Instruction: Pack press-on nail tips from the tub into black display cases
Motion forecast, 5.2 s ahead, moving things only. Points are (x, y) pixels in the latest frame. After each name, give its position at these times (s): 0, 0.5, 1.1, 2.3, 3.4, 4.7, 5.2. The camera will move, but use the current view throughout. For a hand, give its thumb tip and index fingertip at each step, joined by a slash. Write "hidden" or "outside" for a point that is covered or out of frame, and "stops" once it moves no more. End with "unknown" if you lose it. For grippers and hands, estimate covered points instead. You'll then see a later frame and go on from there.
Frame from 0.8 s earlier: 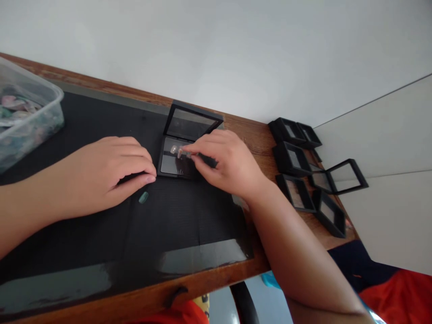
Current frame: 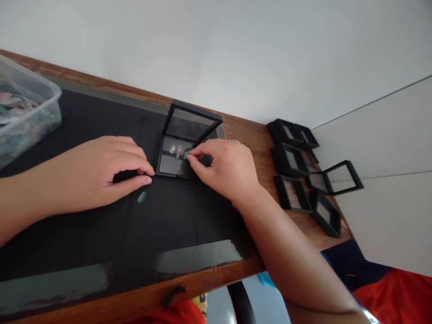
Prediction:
teal green nail tip: (186, 155) (175, 159) stops
dark purple nail tip: hidden hidden (207, 177) (207, 181) (205, 178) (185, 151) (188, 154)
right hand: (192, 155)/(190, 158) (196, 167)/(190, 158) (211, 182)/(207, 174) (222, 179)/(214, 180) (212, 179)/(211, 180) (194, 145)/(182, 146) (193, 151)/(185, 153)

